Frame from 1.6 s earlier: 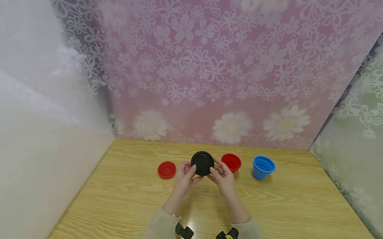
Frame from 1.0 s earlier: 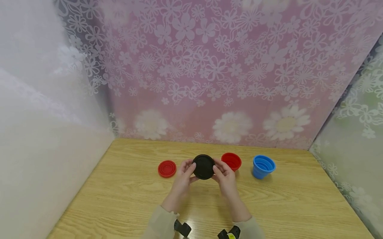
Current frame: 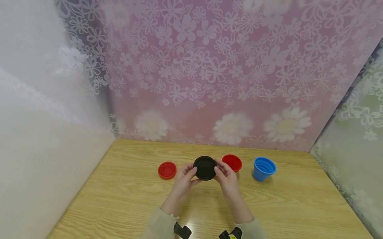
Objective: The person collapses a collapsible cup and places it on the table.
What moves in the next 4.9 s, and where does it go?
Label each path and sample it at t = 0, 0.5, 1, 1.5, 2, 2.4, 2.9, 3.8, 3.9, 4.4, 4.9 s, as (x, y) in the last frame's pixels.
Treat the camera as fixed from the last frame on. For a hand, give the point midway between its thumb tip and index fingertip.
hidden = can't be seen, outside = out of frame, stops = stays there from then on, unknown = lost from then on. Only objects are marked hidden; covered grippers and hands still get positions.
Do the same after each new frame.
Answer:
black collapsible cup: (205, 168) (206, 175) (205, 176) stops
left hand: (202, 166) (207, 171) (207, 174) (208, 174) (208, 173) (208, 174) (210, 174) (208, 173) stops
right hand: (218, 163) (214, 167) (214, 171) (215, 170) (215, 170) (214, 170) (213, 171) (212, 172) stops

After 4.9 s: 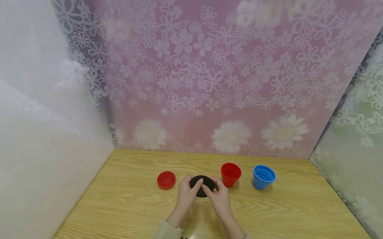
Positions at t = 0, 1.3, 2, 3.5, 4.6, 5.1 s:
black collapsible cup: (202, 186) (202, 182) (201, 181) (194, 175) (192, 179) (192, 179)
left hand: (205, 179) (200, 180) (198, 178) (191, 174) (190, 175) (193, 173)
right hand: (208, 181) (216, 177) (216, 177) (207, 172) (204, 178) (210, 177)

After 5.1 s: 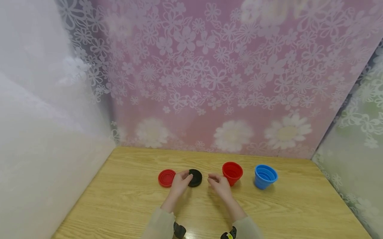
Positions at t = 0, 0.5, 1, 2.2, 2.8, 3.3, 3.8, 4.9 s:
red collapsible cup: (232, 173) (232, 173) (232, 173) (231, 173) (228, 173) (215, 184) (207, 187) (208, 197)
left hand: (195, 172) (201, 174) (210, 170) (227, 170) (224, 171) (209, 176) (201, 176) (201, 185)
right hand: (212, 176) (223, 179) (241, 178) (243, 174) (239, 174) (229, 179) (221, 180) (221, 185)

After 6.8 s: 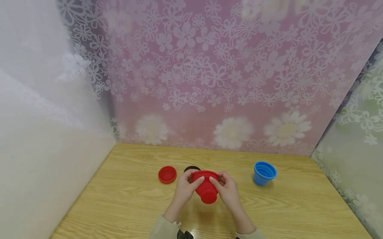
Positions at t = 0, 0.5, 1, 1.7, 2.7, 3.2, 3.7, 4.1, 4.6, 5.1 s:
red collapsible cup: (206, 186) (208, 182) (206, 180) (209, 177) (207, 172) (204, 169) (208, 168) (206, 168) stops
left hand: (207, 174) (205, 173) (204, 171) (205, 172) (205, 170) (201, 168) (204, 168) (202, 167) (198, 166) (198, 164)
right hand: (215, 176) (217, 174) (216, 174) (220, 173) (218, 172) (215, 172) (218, 169) (217, 169) (213, 169) (212, 170)

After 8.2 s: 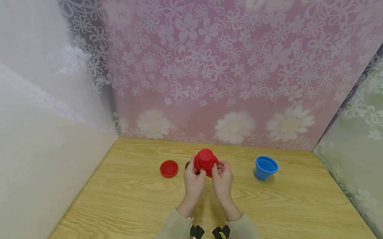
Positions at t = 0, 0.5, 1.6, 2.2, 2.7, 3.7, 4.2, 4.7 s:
red collapsible cup: (206, 163) (206, 163) (206, 170) (207, 171) (207, 171) (207, 169) (210, 171) (212, 170)
left hand: (202, 161) (202, 162) (207, 163) (208, 167) (209, 166) (205, 163) (207, 164) (209, 165)

